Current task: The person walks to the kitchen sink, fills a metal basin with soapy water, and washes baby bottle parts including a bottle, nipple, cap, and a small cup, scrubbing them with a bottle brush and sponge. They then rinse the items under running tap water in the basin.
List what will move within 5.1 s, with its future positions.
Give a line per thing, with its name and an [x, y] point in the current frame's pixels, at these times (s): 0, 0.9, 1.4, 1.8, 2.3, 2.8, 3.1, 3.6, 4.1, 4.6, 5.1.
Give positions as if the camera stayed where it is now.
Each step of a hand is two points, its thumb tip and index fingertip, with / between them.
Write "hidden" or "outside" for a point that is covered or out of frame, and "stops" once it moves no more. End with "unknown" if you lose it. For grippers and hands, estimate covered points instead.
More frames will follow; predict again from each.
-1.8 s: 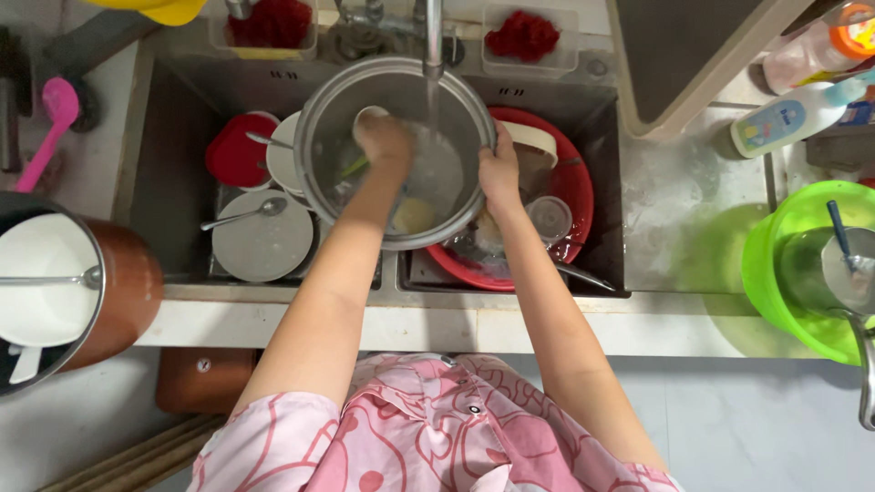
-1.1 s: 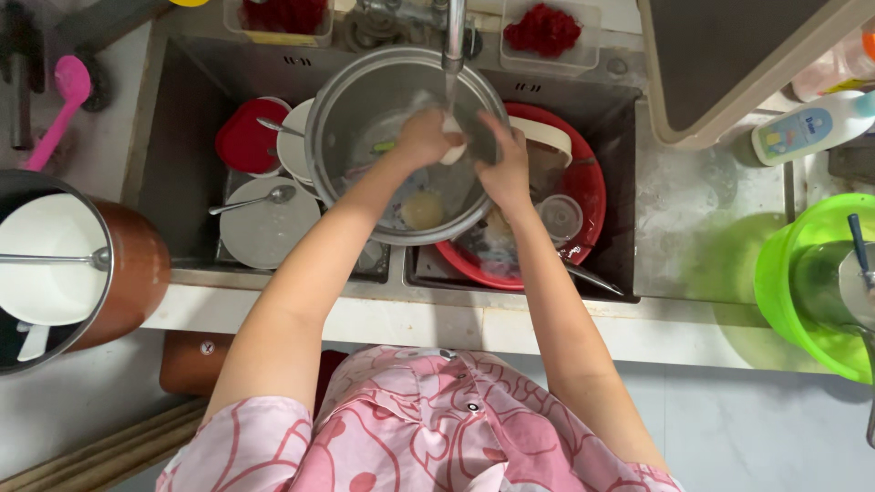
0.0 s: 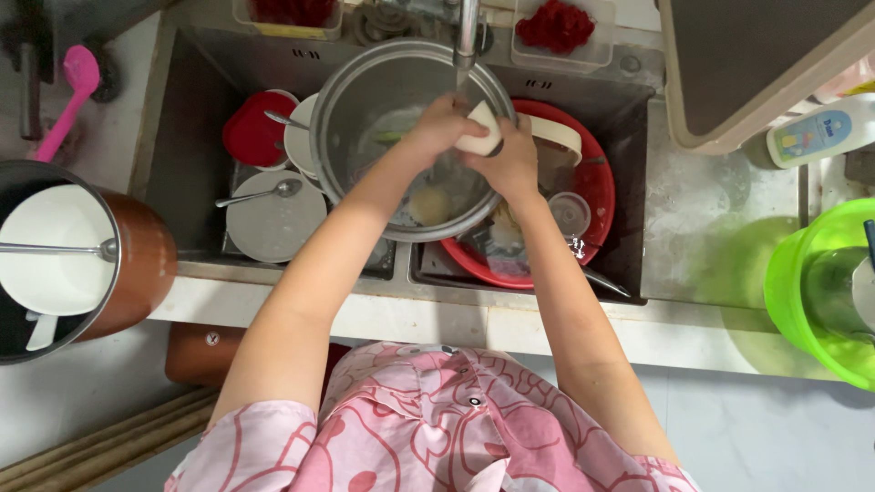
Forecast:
small cream cup: [479, 130] [490, 124] [486, 123] [485, 132] [427, 118] [436, 127] [428, 143] [449, 125] [456, 130] [452, 132] [455, 123]
left hand: [488, 128]/[478, 106] [498, 147]/[488, 124] [496, 149]/[486, 140] [483, 130]/[476, 106] [418, 133]/[411, 124] [432, 127]/[431, 124] [432, 139]/[423, 124] [468, 140]/[468, 145] [470, 148]/[464, 151] [459, 151]/[441, 157] [460, 135]/[443, 154]
right hand: [461, 156]/[488, 125] [478, 144]/[495, 107] [474, 143]/[498, 100] [459, 163]/[488, 108] [503, 163]/[526, 103] [426, 168]/[453, 97] [419, 171]/[426, 125] [440, 140]/[452, 122] [444, 140]/[462, 120] [428, 149]/[456, 120] [437, 134]/[463, 114]

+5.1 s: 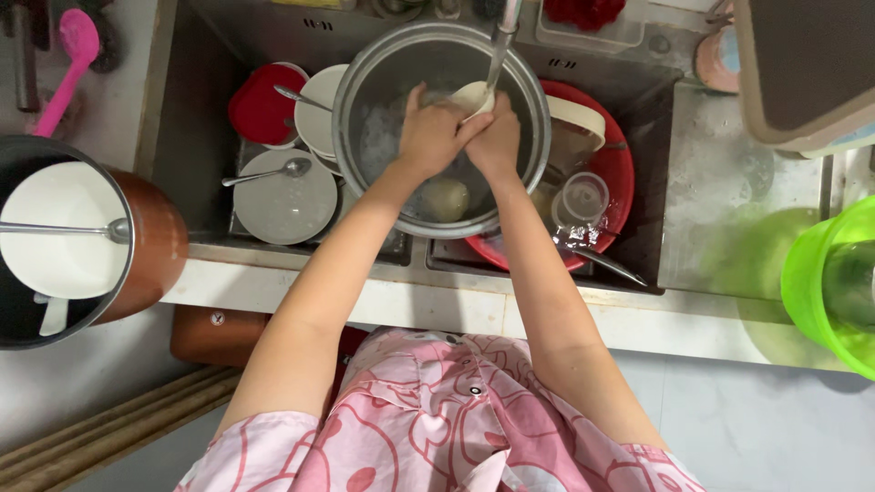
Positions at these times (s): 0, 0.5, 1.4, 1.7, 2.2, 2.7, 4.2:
small cream cup: [473, 101] [464, 121] [461, 120] [448, 134] [459, 107] [458, 112] hidden
left hand: [478, 115]/[459, 134] [430, 92]/[402, 73] [448, 123]/[441, 83] [447, 121]/[432, 109] [479, 128]/[474, 131] [470, 130]/[463, 133] [516, 114]/[504, 106]
right hand: [454, 113]/[481, 93] [446, 145]/[470, 104] [444, 165]/[451, 98] [438, 176]/[442, 107] [447, 129]/[465, 84] [444, 150]/[457, 102] [527, 118]/[541, 76]

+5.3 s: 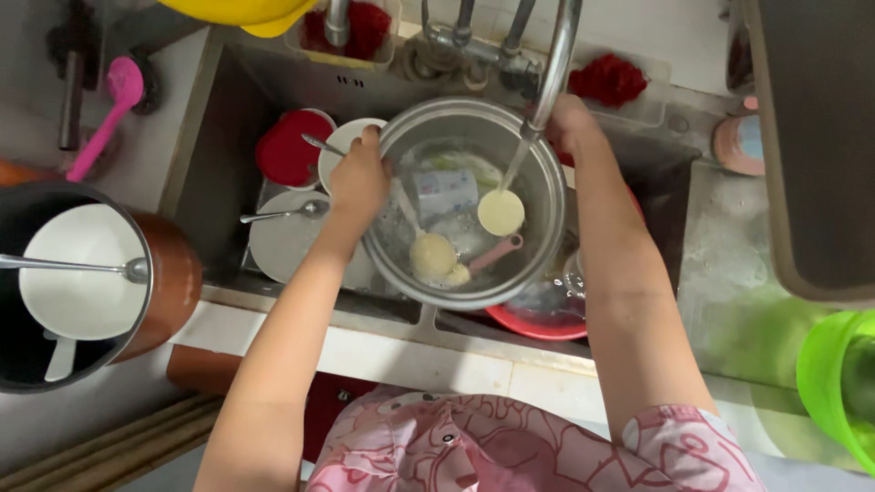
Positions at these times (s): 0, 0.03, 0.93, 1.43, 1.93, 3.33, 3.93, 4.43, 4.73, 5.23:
round metal pot: [463, 202] [463, 203] [451, 225] [436, 269] [430, 280] [428, 293] stops
clear plastic cup with cartoon print: [444, 193] [444, 193] [444, 193] [444, 193] [456, 240] [445, 246] [462, 218] [452, 241] [437, 250] [445, 240]
left hand: [386, 162]/[374, 134] [386, 162]/[374, 135] [378, 177]/[379, 153] [356, 217]/[352, 187] [450, 237]/[440, 223] [426, 286]/[445, 274] [428, 257]/[438, 254] [430, 255]/[427, 249] [412, 261]/[414, 255] [414, 230]/[425, 227]
right hand: [533, 79]/[520, 90] [532, 73]/[518, 83] [550, 197]/[551, 170] [533, 259]/[532, 236] [528, 270]/[539, 236] [457, 294]/[456, 230] [468, 271]/[442, 247] [517, 272]/[539, 238] [529, 283]/[537, 252] [510, 270]/[512, 230]

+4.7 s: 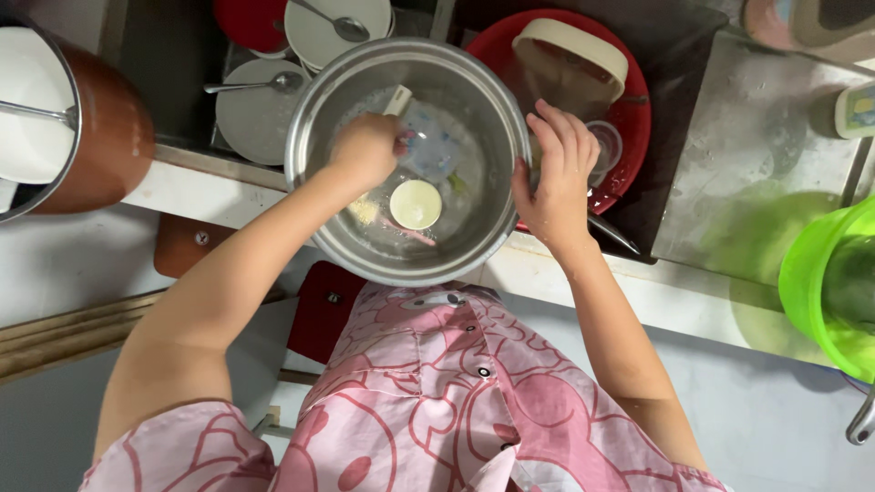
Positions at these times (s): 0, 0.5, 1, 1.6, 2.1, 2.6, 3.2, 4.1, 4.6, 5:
small cream cup: [414, 205] [414, 205] [441, 218] [422, 164] [442, 149] [532, 141] [539, 138] [541, 145] [478, 163] [484, 152]
clear plastic cup with cartoon print: [429, 145] [438, 134] [544, 97] [541, 117] [492, 113] [542, 124] [547, 127] [544, 130] [505, 136] [507, 131]
green baby spoon: [455, 183] [455, 183] [455, 183] [455, 183] [455, 183] [454, 167] [453, 159] [405, 157] [499, 53] [538, 63]
left hand: [399, 146]/[401, 140] [401, 107]/[415, 106] [458, 214]/[452, 206] [406, 127]/[422, 133] [448, 104]/[465, 98] [504, 153]/[525, 143] [434, 171]/[431, 169] [462, 49]/[450, 99] [514, 30]/[536, 42] [394, 140]/[384, 127]
right hand: [523, 162]/[534, 117] [502, 139]/[507, 96] [609, 88]/[533, 65] [604, 126]/[537, 88] [545, 127]/[502, 98] [502, 185]/[513, 125] [504, 174]/[522, 128] [500, 178]/[518, 135] [484, 203]/[483, 126] [483, 193]/[490, 124]

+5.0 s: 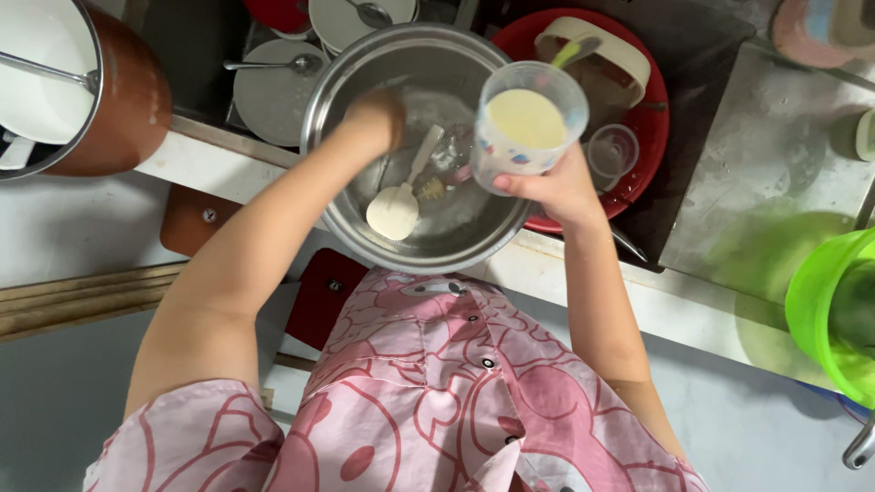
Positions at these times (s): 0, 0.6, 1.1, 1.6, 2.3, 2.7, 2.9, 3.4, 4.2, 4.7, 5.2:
small cream cup: [525, 123] [603, 116] [586, 122] [586, 122] [587, 131] [602, 127] [594, 125] [577, 131] [570, 120] [560, 122] [547, 116]
clear plastic cup with cartoon print: [528, 126] [605, 120] [590, 123] [588, 125] [590, 135] [603, 131] [595, 128] [580, 136] [572, 124] [562, 126] [552, 119]
green baby spoon: [570, 53] [655, 60] [641, 61] [638, 58] [649, 64] [670, 63] [662, 57] [643, 67] [632, 56] [616, 56] [596, 23]
thin white straw brush and straw: hidden [414, 85] [418, 94] [422, 104] [433, 95] [456, 76] [460, 32] [454, 134] [470, 21] [452, 40] outside
left hand: [411, 129]/[402, 116] [412, 99]/[412, 92] [378, 186]/[377, 179] [416, 117]/[419, 103] [444, 112]/[441, 102] [465, 92]/[464, 76] [461, 57]/[455, 35] [446, 146]/[436, 155] [471, 44]/[497, 32] [453, 56]/[472, 75] outside
right hand: [499, 185]/[511, 118] [566, 169]/[579, 106] [554, 175]/[566, 111] [549, 178]/[565, 115] [550, 188]/[570, 128] [558, 184]/[581, 122] [555, 182]/[576, 117] [540, 189]/[566, 123] [535, 180]/[554, 109] [528, 183]/[544, 110] [513, 178]/[536, 106]

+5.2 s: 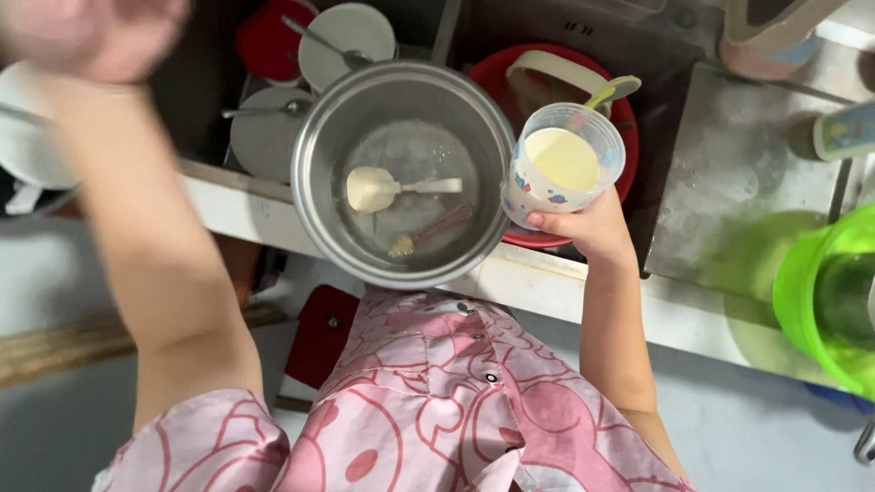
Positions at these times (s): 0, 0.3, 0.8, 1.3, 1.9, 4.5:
round metal pot: [405, 175] [405, 175] [405, 175] [405, 175] [405, 175] [394, 114]
small cream cup: [559, 161] [558, 147] [567, 163] [591, 168] [582, 180] outside
clear plastic cup with cartoon print: [563, 164] [561, 150] [566, 165] [590, 171] [584, 181] outside
green baby spoon: [606, 93] [613, 86] [622, 108] [647, 119] [640, 121] hidden
sponge bottle brush with white handle: [383, 189] [383, 189] [383, 189] [390, 220] [446, 193] outside
small pink nipple brush: [433, 228] [433, 228] [433, 228] [446, 243] [460, 178] hidden
thin white straw brush and straw: [360, 45] [298, 12] hidden hidden hidden outside
left hand: [155, 14]/[145, 14] [300, 29]/[305, 13] [404, 164]/[396, 161] [443, 250]/[432, 204] [439, 211]/[436, 197] outside
right hand: [532, 217]/[547, 153] [521, 206]/[545, 144] [522, 215]/[547, 152] [544, 220]/[571, 154] [536, 231]/[561, 163] [476, 141]/[484, 133]

